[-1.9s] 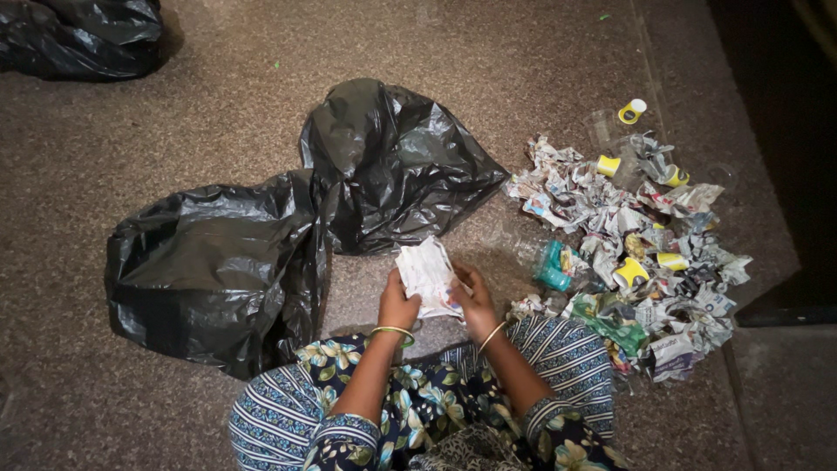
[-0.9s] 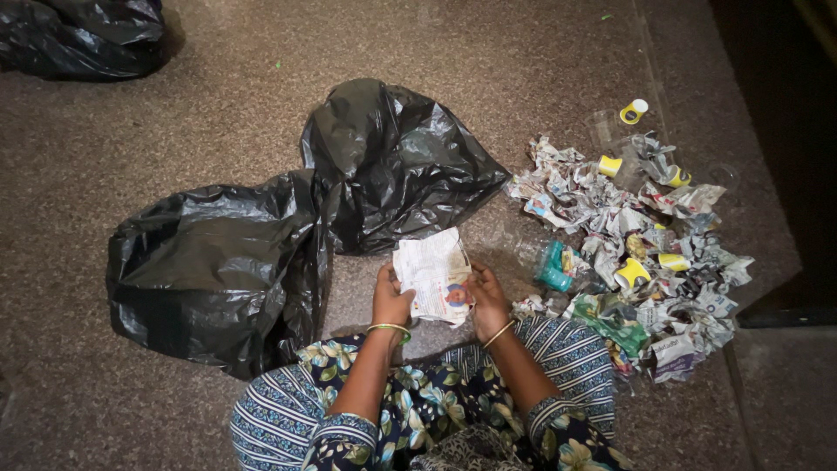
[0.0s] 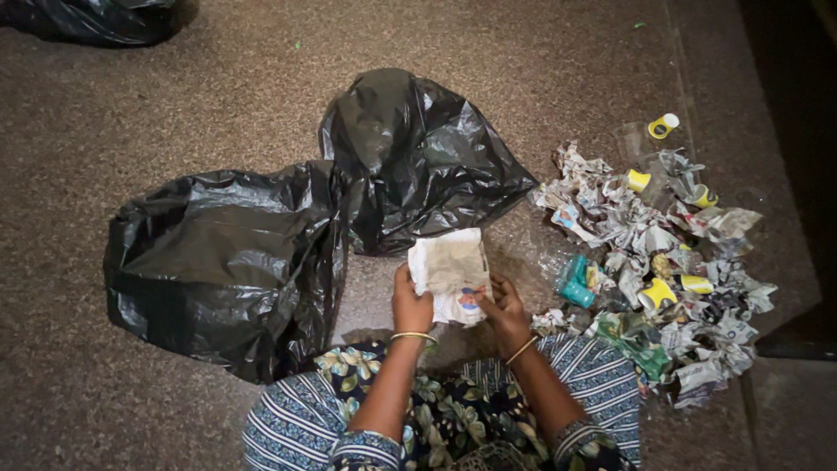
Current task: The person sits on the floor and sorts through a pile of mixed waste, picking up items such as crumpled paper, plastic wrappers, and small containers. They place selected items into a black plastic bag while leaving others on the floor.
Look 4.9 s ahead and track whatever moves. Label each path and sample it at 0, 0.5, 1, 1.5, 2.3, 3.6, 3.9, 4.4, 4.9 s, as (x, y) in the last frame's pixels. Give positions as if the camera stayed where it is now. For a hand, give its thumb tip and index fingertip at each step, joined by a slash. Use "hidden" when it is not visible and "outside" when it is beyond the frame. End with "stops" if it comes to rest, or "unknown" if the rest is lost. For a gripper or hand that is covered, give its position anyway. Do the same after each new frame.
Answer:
newspaper sheet with dark red advert: (450, 275) (452, 273) (453, 274) (452, 275) (456, 284) (465, 290) (463, 286) (462, 288) (456, 294)
left hand: (427, 294)/(416, 263) (426, 292)/(414, 261) (426, 293)/(414, 262) (426, 294)/(415, 264) (429, 296)/(418, 268) (450, 188)/(463, 149) (441, 267)/(434, 248) (443, 300)/(431, 278) (436, 300)/(426, 291)
right hand: (479, 296)/(484, 274) (474, 297)/(480, 276) (474, 297)/(478, 275) (474, 297)/(478, 276) (474, 301)/(477, 280) (473, 300)/(477, 285) (472, 302)/(477, 282) (465, 306)/(471, 284) (458, 312)/(460, 293)

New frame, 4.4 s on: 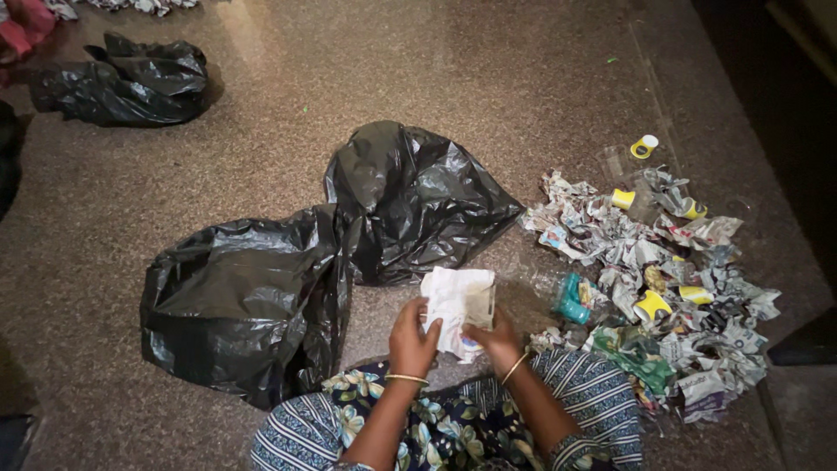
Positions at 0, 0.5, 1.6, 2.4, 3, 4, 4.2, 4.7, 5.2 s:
left hand: (439, 321)/(426, 300) (436, 323)/(426, 314) (440, 326)/(427, 317) (461, 336)/(457, 320) (470, 347)/(467, 326) (464, 346)/(459, 321) (464, 348)/(459, 324) (466, 350)/(462, 317) (460, 342)/(442, 302)
right hand: (465, 327)/(471, 305) (458, 333)/(460, 315) (472, 317)/(497, 290) (462, 325)/(478, 296) (468, 324)/(479, 297) (463, 329)/(470, 301) stops

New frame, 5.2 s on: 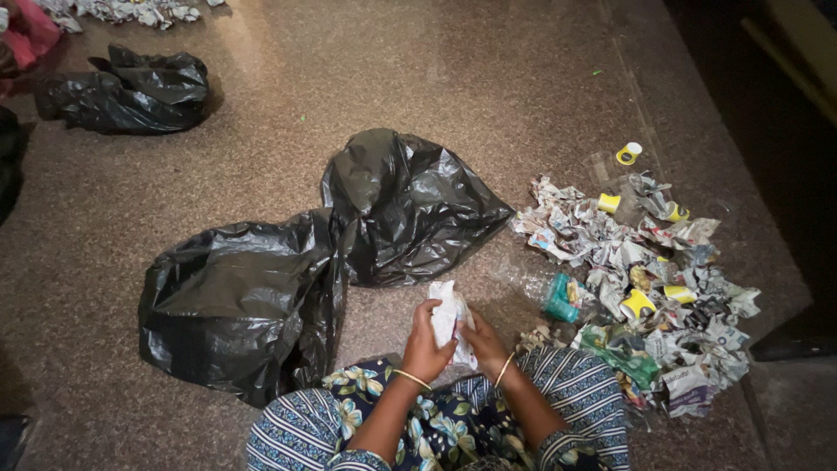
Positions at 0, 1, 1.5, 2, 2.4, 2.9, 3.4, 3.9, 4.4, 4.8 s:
newspaper sheet with dark red advert: (451, 321) (451, 328) (445, 309) (444, 311) (447, 313) (452, 314) (456, 299) (443, 298) (453, 332) (451, 330)
left hand: (453, 341)/(435, 302) (448, 336)/(436, 302) (413, 306)/(408, 301) (392, 295)/(391, 290) (382, 292)/(387, 290) (372, 292)/(369, 291) (447, 336)/(436, 301) (454, 349)/(454, 317) (435, 337)/(441, 323) (439, 330)/(447, 303)
right hand: (460, 324)/(457, 305) (450, 336)/(455, 305) (476, 312)/(476, 296) (498, 299)/(499, 284) (506, 294)/(502, 284) (521, 290)/(515, 288) (510, 294)/(500, 291) (460, 337)/(447, 330) (475, 312)/(472, 301) (469, 310)/(444, 315)

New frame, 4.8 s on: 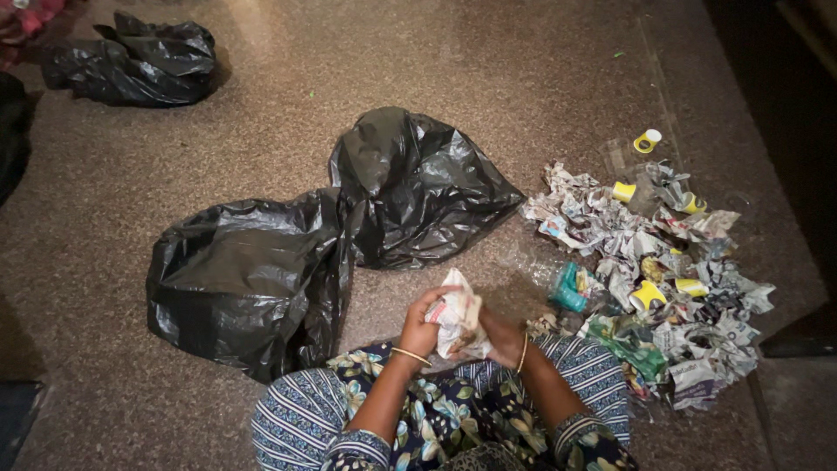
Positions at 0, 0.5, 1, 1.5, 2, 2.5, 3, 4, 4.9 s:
left hand: (447, 317)/(456, 290) (455, 339)/(462, 304) (462, 306)/(454, 276) (472, 334)/(460, 301) (447, 316)/(446, 296) (449, 320)/(454, 294) (458, 332)/(461, 300) (445, 326)/(439, 307) (315, 280)/(311, 274)
right hand: (478, 298)/(452, 302) (463, 321)/(473, 296) (469, 325)/(462, 320) (469, 326)/(462, 319) (466, 314)/(458, 297) (461, 328)/(456, 295) (462, 327)/(460, 310) (467, 320)/(469, 308) (470, 320)/(469, 306)

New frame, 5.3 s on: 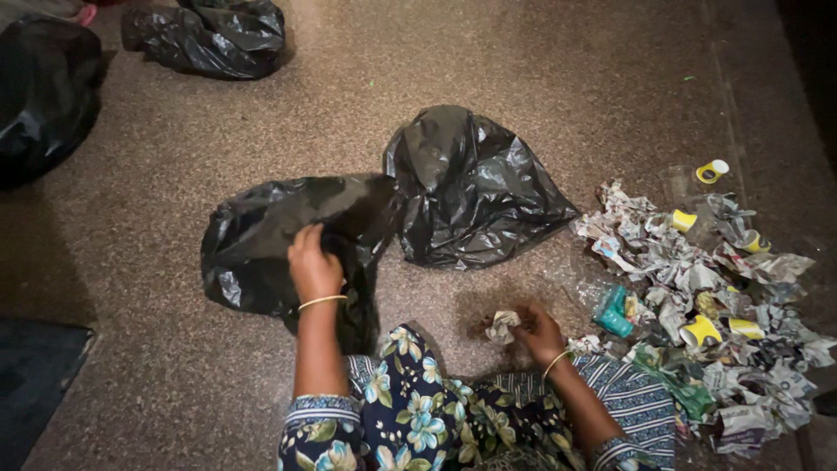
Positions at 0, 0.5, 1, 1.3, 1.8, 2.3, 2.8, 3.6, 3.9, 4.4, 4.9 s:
newspaper sheet with dark red advert: (502, 326) (472, 286) hidden hidden hidden hidden hidden hidden hidden hidden hidden
black plastic garbage bag: (299, 254) (294, 242) (278, 234) (272, 240) (282, 247) (296, 257) (304, 259) (310, 255) stops
left hand: (323, 253)/(320, 226) (311, 249)/(298, 207) (304, 247)/(295, 201) (305, 246)/(299, 202) (317, 254)/(312, 208) (355, 266)/(347, 249) (377, 260)/(375, 252) (412, 272)/(415, 257) (412, 272)/(415, 256) (412, 278)/(414, 259) (414, 282)/(419, 268)
right hand: (510, 328)/(513, 308) (481, 294)/(490, 276) (354, 265)/(353, 221) (393, 284)/(387, 268) (468, 309)/(461, 293) (558, 309)/(561, 284) (607, 311)/(619, 289) (633, 316)/(659, 301) (644, 317)/(662, 304) (612, 318)/(622, 301) (609, 292)/(634, 265)

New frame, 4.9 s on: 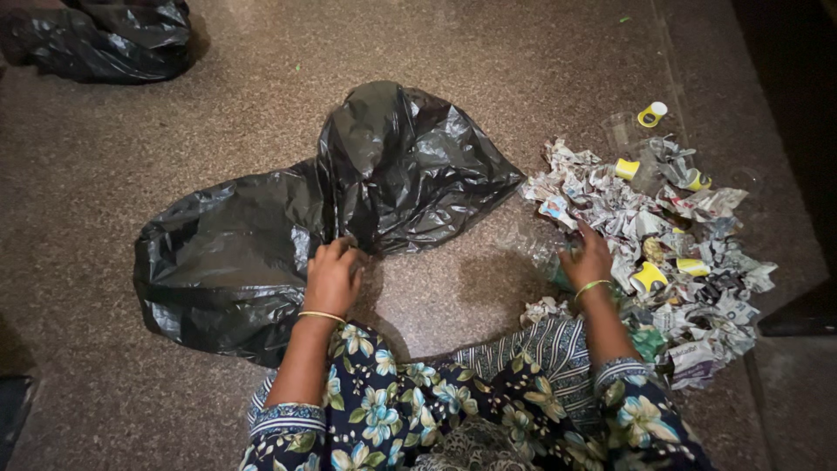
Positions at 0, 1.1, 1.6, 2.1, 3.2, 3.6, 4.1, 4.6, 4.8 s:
newspaper piece with blue pictures: (564, 213) (582, 213) (463, 286) (445, 291) (443, 269) stops
left hand: (359, 273)/(361, 258) (383, 278)/(387, 260) (440, 291)/(437, 273) (445, 300)/(426, 256) (394, 269)/(376, 240) (384, 266)/(358, 242) stops
right hand: (560, 251)/(581, 221) (607, 227)/(605, 217) (481, 290)/(480, 270) (457, 311)/(451, 280) (479, 293)/(485, 252) (485, 289)/(494, 249) (489, 289)/(499, 249) stops

